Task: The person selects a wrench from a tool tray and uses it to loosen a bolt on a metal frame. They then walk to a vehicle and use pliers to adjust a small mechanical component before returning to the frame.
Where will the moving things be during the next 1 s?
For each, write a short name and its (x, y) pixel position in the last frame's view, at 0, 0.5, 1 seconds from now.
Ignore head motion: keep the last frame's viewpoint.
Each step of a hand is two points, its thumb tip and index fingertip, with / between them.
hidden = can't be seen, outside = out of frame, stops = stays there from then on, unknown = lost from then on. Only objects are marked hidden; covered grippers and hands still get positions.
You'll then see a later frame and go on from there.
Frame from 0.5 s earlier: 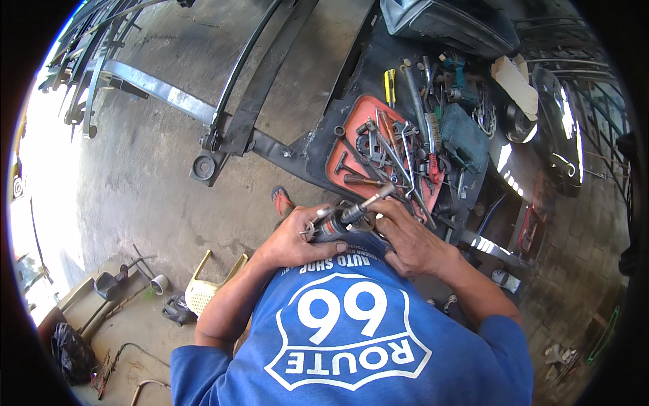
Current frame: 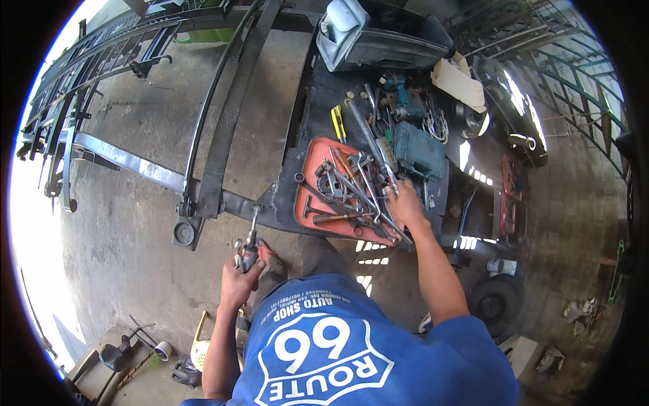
metal cylinder component with push rod: (248, 252) (223, 310) (182, 333)
silver pliers: (392, 182) (368, 173) hidden
left hand: (263, 263)/(256, 264) (237, 314)/(236, 321) (192, 336)/(195, 341)
right hand: (390, 189)/(395, 186) (363, 190)/(370, 184) (177, 298)/(181, 289)

